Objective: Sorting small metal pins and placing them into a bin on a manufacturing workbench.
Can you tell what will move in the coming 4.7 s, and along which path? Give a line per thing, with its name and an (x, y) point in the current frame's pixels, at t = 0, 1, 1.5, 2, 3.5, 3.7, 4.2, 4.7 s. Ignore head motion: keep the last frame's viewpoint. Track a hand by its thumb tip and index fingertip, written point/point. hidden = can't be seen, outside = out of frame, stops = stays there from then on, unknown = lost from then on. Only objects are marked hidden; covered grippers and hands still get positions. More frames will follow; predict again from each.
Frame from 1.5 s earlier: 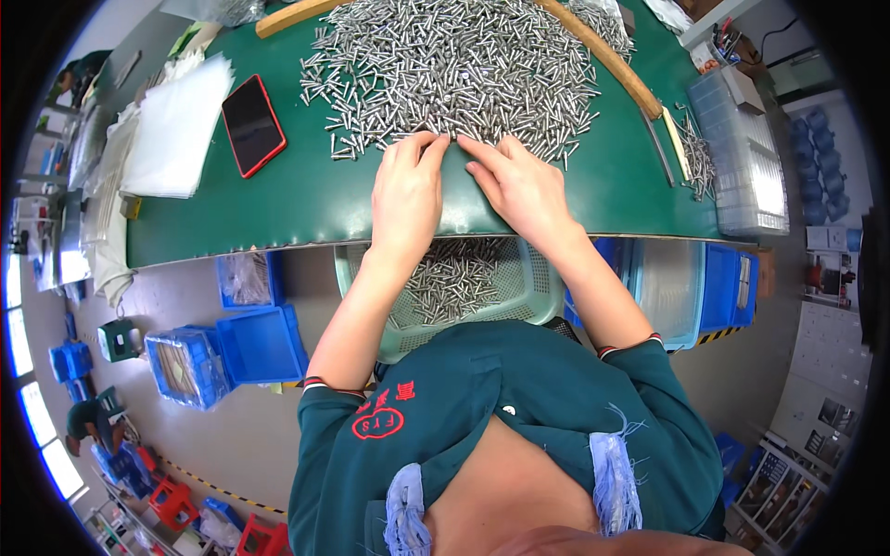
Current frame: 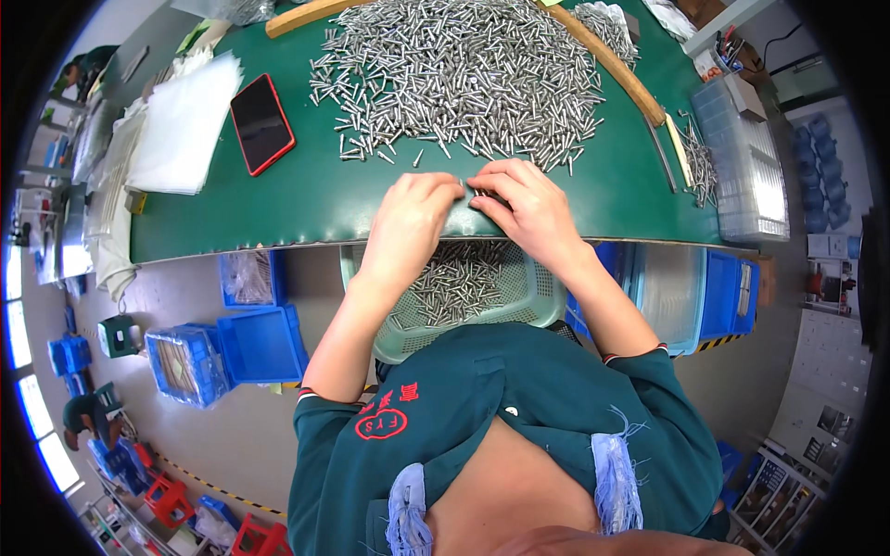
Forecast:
bunch of small metal pins: (483, 195) (481, 204) (476, 208) (490, 241) (478, 261) (499, 247) (513, 242) hidden
left hand: (443, 205)/(455, 190) (446, 204)/(429, 197) (452, 226)/(447, 224) (469, 240)/(495, 244) (482, 273)/(497, 255) (473, 275)/(491, 252) (444, 251)/(461, 229) (430, 196)/(437, 170)
right hand: (476, 203)/(478, 186) (473, 216)/(478, 189) (468, 219)/(470, 195) (491, 254)/(486, 231) (490, 260)/(478, 248) (507, 233)/(490, 233) (519, 222)/(497, 224) (498, 206)/(491, 190)

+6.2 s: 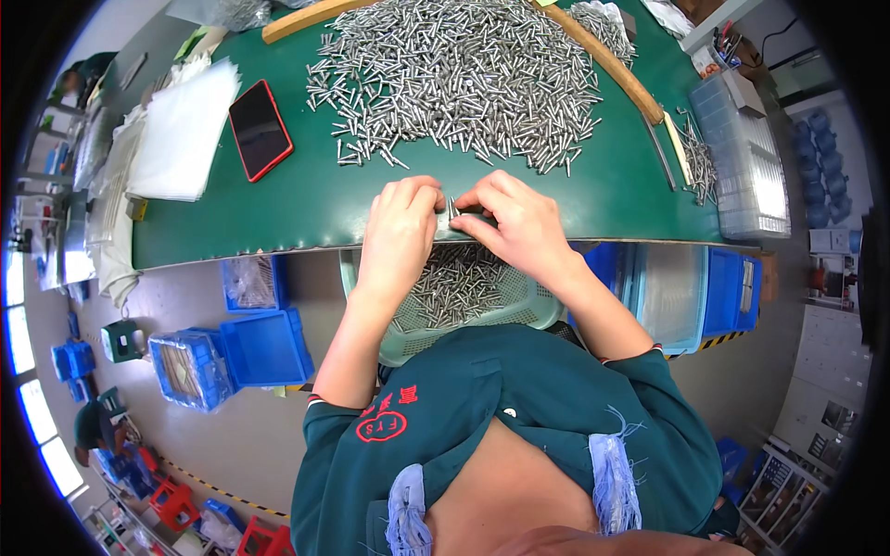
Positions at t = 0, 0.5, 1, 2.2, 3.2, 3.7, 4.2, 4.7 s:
bunch of small metal pins: (462, 210) (454, 215) (457, 196) (473, 219) (503, 211) (513, 204) stops
left hand: (426, 209)/(434, 203) (394, 168)/(391, 150) (431, 199)/(435, 181) (458, 264)/(476, 258) (439, 231)/(444, 211) (461, 220)/(458, 212) (398, 185)/(389, 160) (416, 193)/(413, 181)
right hand: (460, 219)/(467, 204) (451, 222)/(449, 206) (457, 207)/(459, 189) (470, 232)/(464, 206) (492, 216)/(499, 206) (497, 209)/(510, 200) stops

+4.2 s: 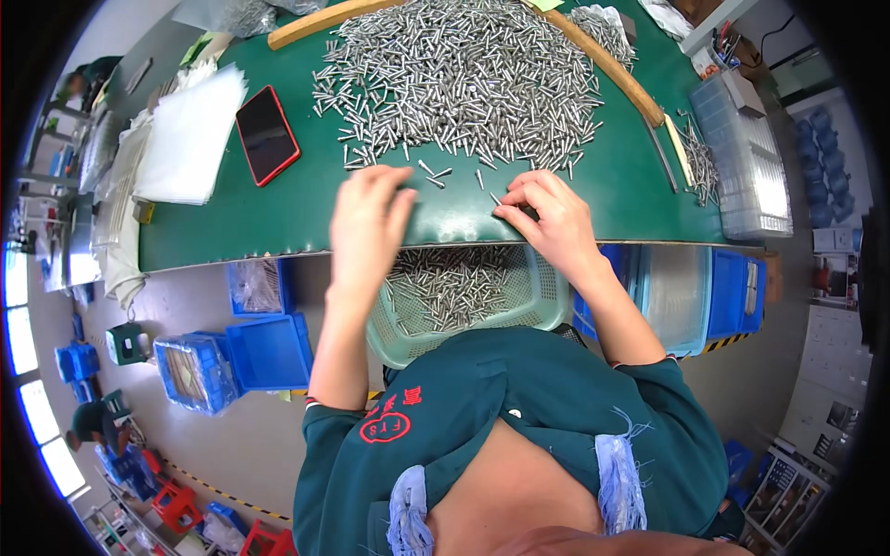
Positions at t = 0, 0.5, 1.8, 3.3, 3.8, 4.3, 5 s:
bunch of small metal pins: (517, 208) (518, 210) (510, 210) (490, 263) (484, 256) (500, 217) (484, 211)
left hand: (403, 190)/(394, 165) (421, 198)/(418, 185) (474, 227)/(487, 214) (491, 267)/(504, 267) (489, 255)/(504, 248) (487, 219)/(500, 219) (474, 215)/(487, 213)
right hand: (502, 211)/(514, 205) (501, 212)/(513, 205) (503, 220)/(502, 195) (504, 261)/(494, 252) (499, 252)/(500, 245) (518, 175)/(512, 173) (528, 133)/(514, 124)

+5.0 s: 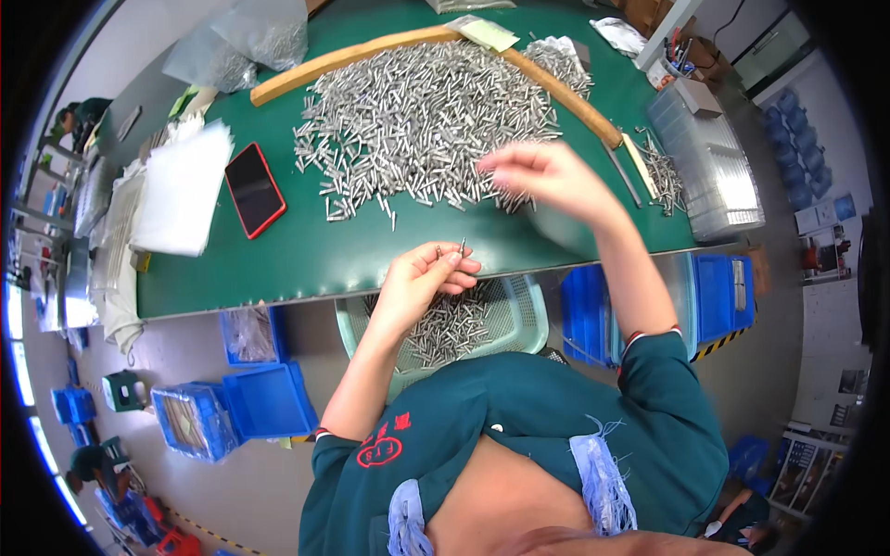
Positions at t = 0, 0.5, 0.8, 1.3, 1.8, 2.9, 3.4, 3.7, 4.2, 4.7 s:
bunch of small metal pins: (463, 249) (454, 272) (454, 275) (488, 261) hidden hidden hidden hidden hidden hidden
left hand: (454, 253)/(467, 250) (460, 276)/(470, 273) (460, 282)/(468, 279) (414, 262)/(419, 249) (412, 260)/(435, 229) (340, 277)/(341, 257) (268, 285)/(247, 254) (443, 213)/(426, 158) (443, 246)/(431, 193) (407, 232)/(400, 210)
right hand: (498, 172)/(485, 164) (464, 267)/(452, 261) (465, 271)/(452, 263) (492, 246)/(478, 250) (482, 253)/(470, 241) (502, 215)/(491, 207) (483, 216)/(475, 202) (464, 217)/(477, 157) (462, 247)/(446, 204) (487, 246)/(490, 226)

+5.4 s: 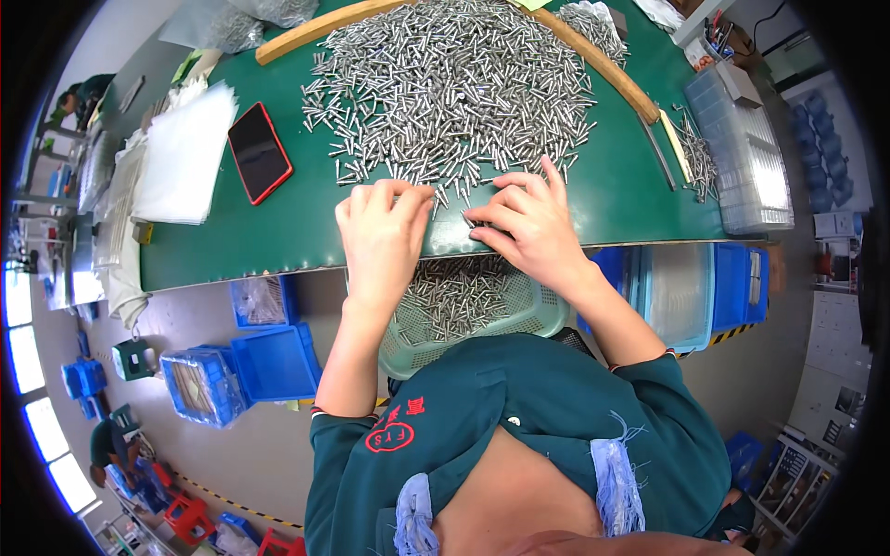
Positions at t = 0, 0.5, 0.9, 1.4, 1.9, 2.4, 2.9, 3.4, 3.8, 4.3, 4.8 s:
bunch of small metal pins: (471, 221) (468, 225) (462, 221) (470, 231) (482, 255) (484, 258) (479, 271) (476, 275) (477, 274) (472, 281) (499, 265)
left hand: (428, 207)/(429, 190) (428, 212)/(432, 191) (447, 231)/(441, 216) (448, 247)/(450, 235) (466, 256)/(496, 261) (485, 262)/(499, 270) (487, 275)/(498, 278) (487, 282)/(501, 287) (485, 284)/(499, 291) (488, 291)/(494, 281) (442, 267)/(451, 248)
right hand: (479, 234)/(480, 219) (470, 235)/(468, 222) (465, 235)/(466, 212) (472, 247)/(467, 220) (484, 261)/(478, 244) (498, 268)/(477, 242) (497, 278)/(471, 246) (488, 280)/(471, 256) (486, 282)/(470, 256) (485, 279)/(476, 269) (501, 248)/(485, 253)

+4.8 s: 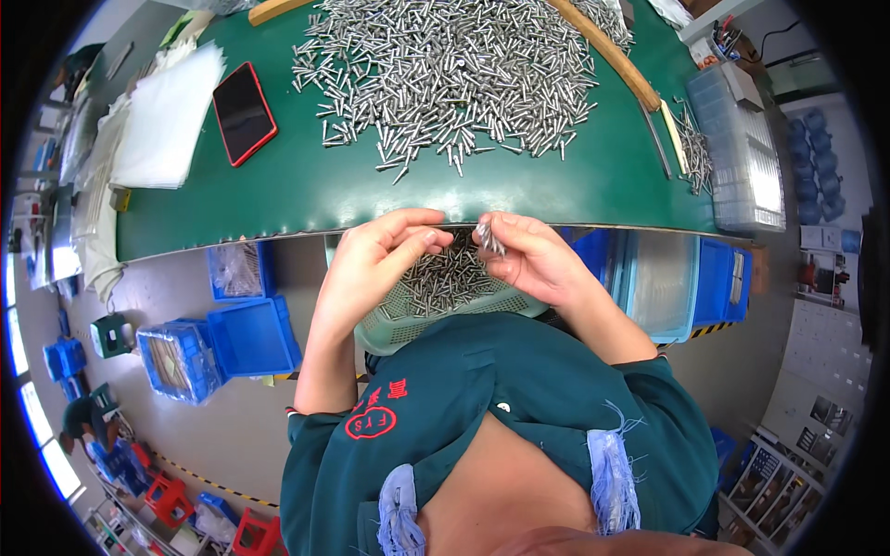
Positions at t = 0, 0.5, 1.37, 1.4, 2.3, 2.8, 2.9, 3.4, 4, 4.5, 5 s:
bunch of small metal pins: hidden hidden (464, 192) (463, 192) (490, 203) (498, 195) (488, 192) (472, 195) (472, 196) (474, 200) (474, 235)
left hand: (430, 237)/(440, 218) (449, 175)/(452, 149) (429, 174)/(428, 168) (432, 173)/(429, 167) (462, 181)/(462, 165) (451, 182)/(465, 169) (452, 193)/(468, 182) (428, 206)/(430, 197) (443, 203)/(436, 192) (452, 223)/(453, 209) (454, 229)/(480, 234)
right hand: (493, 221)/(476, 225) (482, 182)/(476, 160) (469, 205)/(471, 187) (470, 204)/(472, 187) (478, 216)/(484, 193) (498, 195)/(503, 186) (494, 194)/(502, 184) (467, 207)/(471, 184) (472, 215)/(474, 185) (471, 215)/(471, 188) (477, 244)/(470, 223)

